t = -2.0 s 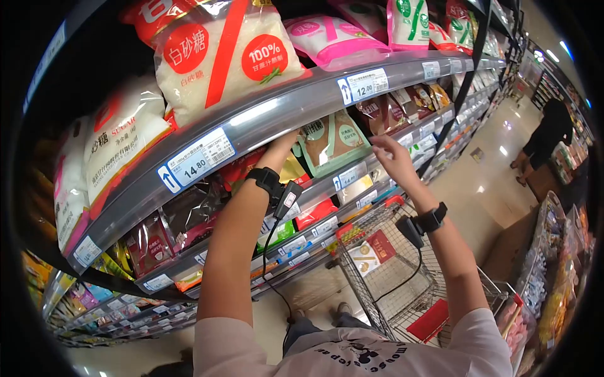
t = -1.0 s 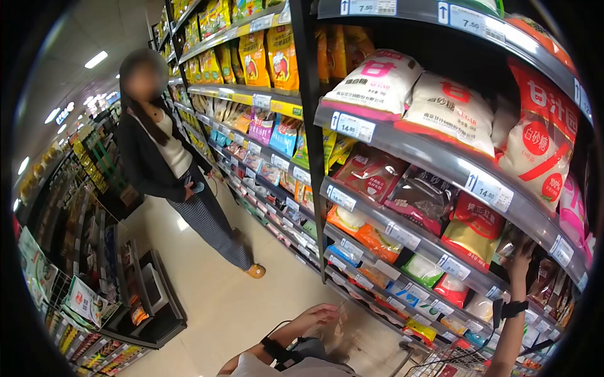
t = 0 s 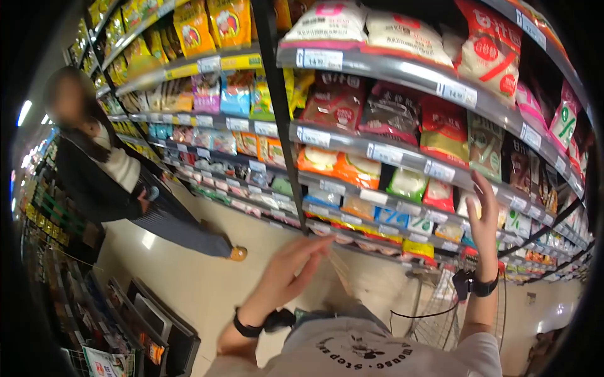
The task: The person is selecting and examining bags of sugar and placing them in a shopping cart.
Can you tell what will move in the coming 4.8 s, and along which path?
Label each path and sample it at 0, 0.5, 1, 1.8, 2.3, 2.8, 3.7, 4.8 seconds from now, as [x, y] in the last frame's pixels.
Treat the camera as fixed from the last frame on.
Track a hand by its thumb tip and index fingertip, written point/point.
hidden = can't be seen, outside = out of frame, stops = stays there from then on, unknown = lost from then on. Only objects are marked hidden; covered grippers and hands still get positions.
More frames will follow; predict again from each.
red and white sugar pouch: [456, 275] [456, 275] [456, 275] [456, 275] [456, 275] [456, 275] [440, 281] [450, 222]
right hand: [467, 200]/[479, 174] outside [435, 312]/[450, 307] [448, 291]/[452, 286] [433, 291]/[432, 287] [444, 323]/[437, 322] [413, 305]/[411, 308] [420, 272]/[421, 261]

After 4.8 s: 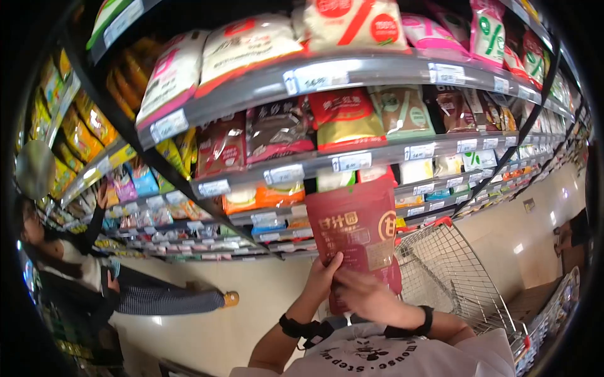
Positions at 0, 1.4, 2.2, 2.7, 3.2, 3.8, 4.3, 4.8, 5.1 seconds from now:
red and white sugar pouch: [355, 243] [352, 247] [351, 235] [346, 231] [299, 272] [316, 281] [320, 270] [357, 245] [368, 229]
left hand: [340, 254]/[342, 246] [331, 286]/[333, 269] [342, 306]/[342, 294] [329, 291]/[324, 275] [320, 279]/[322, 270] [317, 299]/[317, 285] [317, 287]/[311, 286] [335, 269]/[338, 262] [354, 269]/[348, 257]
right hand: [352, 294]/[347, 285] [395, 270]/[386, 258] [393, 265]/[386, 251] [379, 263]/[375, 248] [329, 312]/[326, 306] [362, 293]/[356, 286] [360, 292]/[355, 280] [385, 278]/[379, 269] [395, 269]/[389, 258]

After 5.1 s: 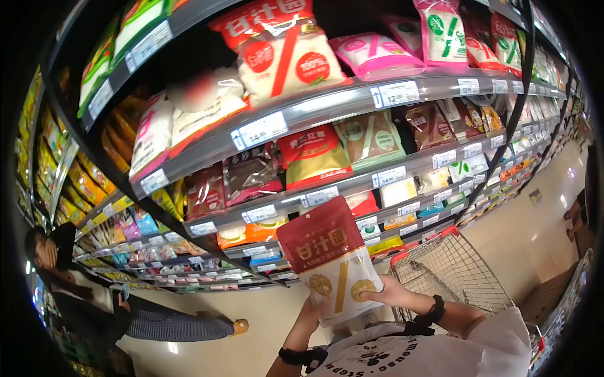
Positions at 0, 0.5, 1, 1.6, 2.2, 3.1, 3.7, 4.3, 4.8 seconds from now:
red and white sugar pouch: [330, 261] [305, 252] [296, 237] [360, 154] [376, 140] stops
left hand: [326, 297]/[323, 286] [316, 292]/[313, 281] [305, 278]/[300, 265] [350, 159]/[352, 154] [368, 143]/[363, 138] [364, 160]/[358, 152] [354, 153]/[349, 156] [352, 156]/[347, 158] [357, 155]/[350, 158]
right hand: [363, 297]/[358, 286] [366, 157]/[367, 149] [365, 147]/[361, 133] [385, 131]/[384, 132] [392, 143]/[397, 124] [398, 152]/[404, 133] [399, 151]/[404, 136] [396, 143]/[390, 133] [398, 142]/[395, 138]

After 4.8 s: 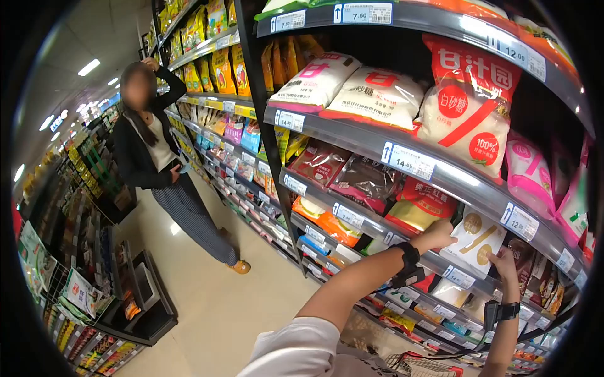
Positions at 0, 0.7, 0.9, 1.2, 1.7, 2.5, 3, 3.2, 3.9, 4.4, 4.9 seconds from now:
dark brown sugar pouch: [521, 263] [518, 267] [517, 268] [516, 267] [515, 263] [516, 264] [511, 263] [513, 265] [504, 281] [428, 300] [390, 294]
left hand: [454, 239]/[448, 237] [387, 283]/[392, 282] [345, 302]/[352, 298] [337, 306]/[344, 304] [351, 305]/[358, 302] [348, 305]/[356, 299] [345, 304]/[353, 300] [353, 303]/[362, 300] [377, 299]/[383, 298] [411, 326]/[423, 309] [379, 307]/[383, 304]
right hand: [488, 256]/[489, 251] [524, 275]/[536, 267] [523, 272]/[534, 265] [522, 274]/[527, 272] [527, 268]/[527, 270] [533, 271]/[531, 268] [527, 262]/[523, 257] [527, 270]/[526, 261] [515, 302]/[516, 296] [451, 321]/[451, 315] [413, 303]/[411, 299]

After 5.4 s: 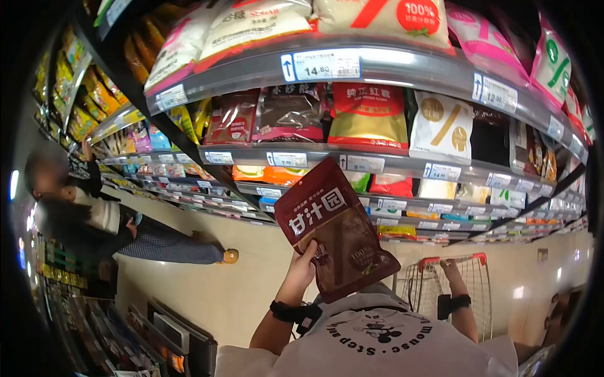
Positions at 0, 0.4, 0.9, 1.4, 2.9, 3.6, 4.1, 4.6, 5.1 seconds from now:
dark brown sugar pouch: [334, 231] [347, 246] [371, 277] [368, 293] [383, 295] [413, 280] [443, 280] [467, 290] [447, 277]
wire shopping cart with red trim: [444, 300] [456, 317] [451, 311] [453, 313] [495, 310] stops
left hand: [314, 240]/[315, 229] [329, 247]/[330, 237] [361, 277]/[360, 267] [347, 293]/[355, 289] [361, 298]/[366, 294] [395, 292]/[395, 280] [429, 291]/[427, 280] [458, 293]/[456, 288] [465, 275]/[469, 278]
right hand: [443, 260]/[445, 255] [404, 289]/[406, 288] [401, 297]/[400, 291] [412, 309]/[407, 305] [407, 289]/[404, 283] [435, 281]/[431, 283] [464, 281]/[458, 279] [481, 294]/[479, 285] [474, 314]/[473, 294]

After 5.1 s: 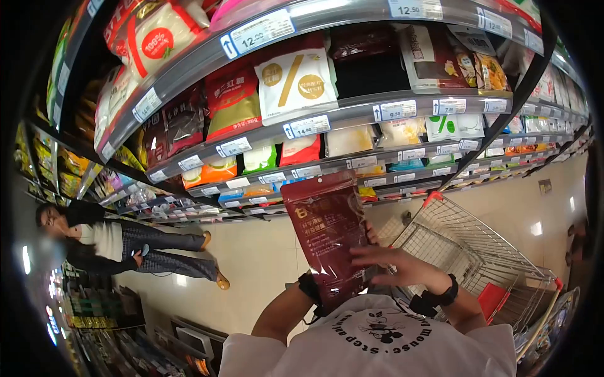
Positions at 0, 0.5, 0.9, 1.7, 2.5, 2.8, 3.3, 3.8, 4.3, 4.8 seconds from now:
dark brown sugar pouch: [328, 236] [420, 242] [427, 241] [412, 243] stops
dark brown sugar pouch: [363, 41] [363, 41] [363, 41] [363, 41] hidden hidden hidden [396, 50] [397, 56] [397, 151]
left hand: [359, 232]/[369, 235] [374, 241]/[379, 239] [337, 258]/[339, 256] [310, 252]/[316, 244] [265, 286]/[268, 279] [252, 290]/[255, 283] [244, 289]/[247, 281] [255, 280]/[257, 271] [252, 281]/[254, 272] [309, 213]/[326, 204]
right hand: [373, 281]/[357, 256] [434, 245]/[431, 241] [432, 242]/[434, 241] [448, 127]/[439, 122] [372, 14]/[363, 17] [378, 13]/[371, 16] [393, 26]/[390, 28] [392, 38]/[387, 36] [399, 44]/[400, 42] [411, 192]/[420, 176]

